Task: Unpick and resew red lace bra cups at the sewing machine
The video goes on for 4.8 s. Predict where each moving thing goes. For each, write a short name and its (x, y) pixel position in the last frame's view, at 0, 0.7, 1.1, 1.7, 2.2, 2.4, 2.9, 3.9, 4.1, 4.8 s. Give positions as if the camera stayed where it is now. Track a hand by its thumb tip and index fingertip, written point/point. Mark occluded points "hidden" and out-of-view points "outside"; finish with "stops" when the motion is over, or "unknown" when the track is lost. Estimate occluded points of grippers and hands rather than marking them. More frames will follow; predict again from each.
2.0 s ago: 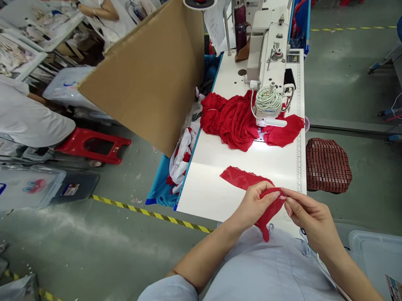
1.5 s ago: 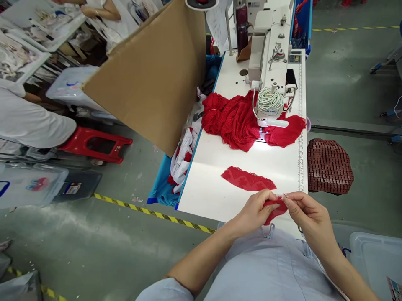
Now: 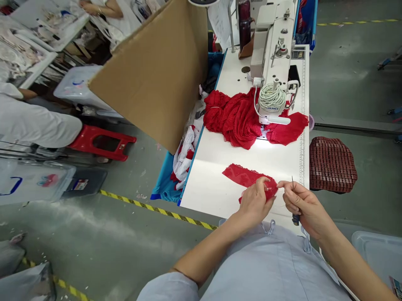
sheer red fabric cup piece: (269, 189) (280, 214) (271, 217) (270, 201) (262, 197) (263, 195) (264, 196) (260, 196) (263, 197) (266, 206)
dark-handled seam-picking awl: (295, 212) (295, 215) (311, 209) (315, 205) (308, 204) (309, 204) (306, 208) (304, 209) (296, 209) (297, 212)
left hand: (274, 197)/(270, 182) (283, 201)/(280, 207) (271, 205)/(260, 214) (266, 204)/(263, 206) (259, 198)/(250, 192) (248, 199)/(250, 190) (247, 188)/(247, 186) (238, 194)/(240, 197) (249, 196)/(246, 199) (254, 195)/(251, 197)
right hand: (287, 186)/(288, 195) (286, 186)/(293, 199) (315, 179)/(326, 192) (301, 186)/(315, 197) (299, 184)/(312, 193) (297, 184)/(311, 194) (295, 186)/(308, 197) (294, 191)/(304, 201) (286, 192)/(294, 199) (283, 211)/(298, 222)

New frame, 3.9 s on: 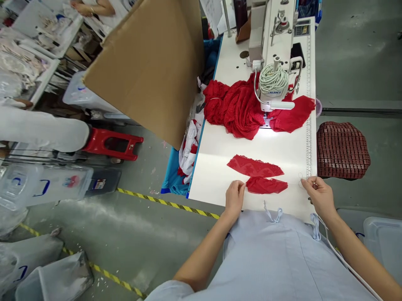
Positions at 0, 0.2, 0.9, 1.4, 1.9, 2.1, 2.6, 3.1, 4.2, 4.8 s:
sheer red fabric cup piece: (266, 186) (268, 186) (273, 195) (273, 184) (265, 179) (265, 182) (278, 178) (290, 187) (259, 199) (294, 175)
dark-handled seam-picking awl: (312, 196) (303, 197) (305, 199) (306, 201) (296, 202) (302, 201) (307, 196) (305, 199) hidden (311, 204)
left hand: (244, 184)/(246, 187) (254, 185)/(252, 189) (259, 184)/(257, 186) (258, 180)/(255, 185) (246, 166)/(245, 172) (243, 163)/(241, 171) (256, 168)/(249, 171) (290, 182)/(289, 192) (263, 190)/(261, 190) (288, 162)/(287, 155)
right hand: (301, 179)/(312, 189) (292, 180)/(302, 186) (290, 199)/(306, 209) (309, 175)/(308, 187) (289, 179)/(295, 192) (295, 176)/(301, 190) (309, 173)/(316, 188) (311, 169)/(316, 184) unknown

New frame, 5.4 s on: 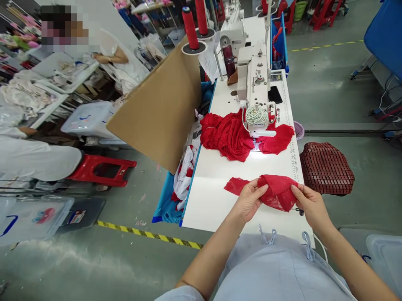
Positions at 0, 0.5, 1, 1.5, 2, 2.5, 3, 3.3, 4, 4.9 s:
sheer red fabric cup piece: (277, 191) (276, 192) (280, 191) (272, 196) (277, 204) (273, 204) (269, 215) stops
dark-handled seam-picking awl: (301, 209) (303, 210) (305, 211) (292, 211) (294, 211) (297, 218) hidden hidden hidden hidden
left hand: (271, 185)/(271, 180) (275, 188)/(273, 187) (271, 187)/(272, 185) (271, 189)/(263, 184) (271, 190)/(273, 197) (282, 198)/(276, 202) (278, 196)/(275, 198) (279, 196)/(275, 199) (279, 197)/(274, 201) (281, 197)/(274, 202)
right hand: (291, 186)/(290, 191) (288, 194)/(281, 192) (296, 184)/(295, 182) (281, 189)/(277, 191) (282, 194)/(277, 195) (282, 193)/(280, 194) (294, 204)/(276, 194) (295, 206)/(274, 194) (289, 204)/(275, 196) (292, 205)/(275, 196)

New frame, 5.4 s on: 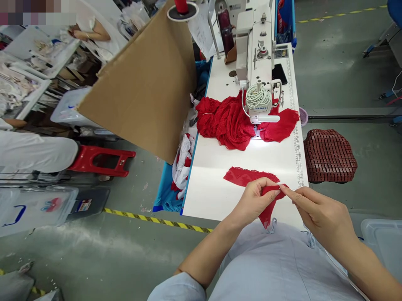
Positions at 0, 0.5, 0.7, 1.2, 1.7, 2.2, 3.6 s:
sheer red fabric cup piece: (270, 205) (272, 207) (271, 204) (273, 204) (272, 204) (271, 200) (279, 189)
left hand: (287, 187)/(279, 193) (287, 188)/(278, 193) (290, 187)/(282, 192) (288, 187)/(278, 192) (290, 186)/(279, 192) (286, 188)/(278, 193) (276, 190)/(282, 190)
right hand: (301, 197)/(278, 188) (298, 196)/(279, 188) (302, 197)/(279, 187) (291, 194)/(280, 188) (290, 191)/(281, 188) (290, 190)/(282, 187) (293, 214)/(288, 221)

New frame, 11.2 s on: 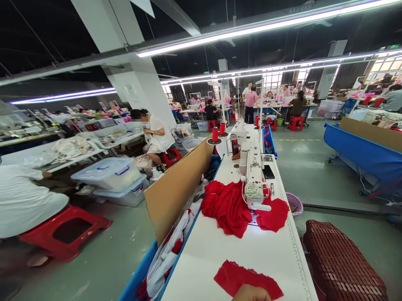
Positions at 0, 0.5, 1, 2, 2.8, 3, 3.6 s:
sheer red fabric cup piece: hidden outside (279, 298) outside outside outside (272, 295)

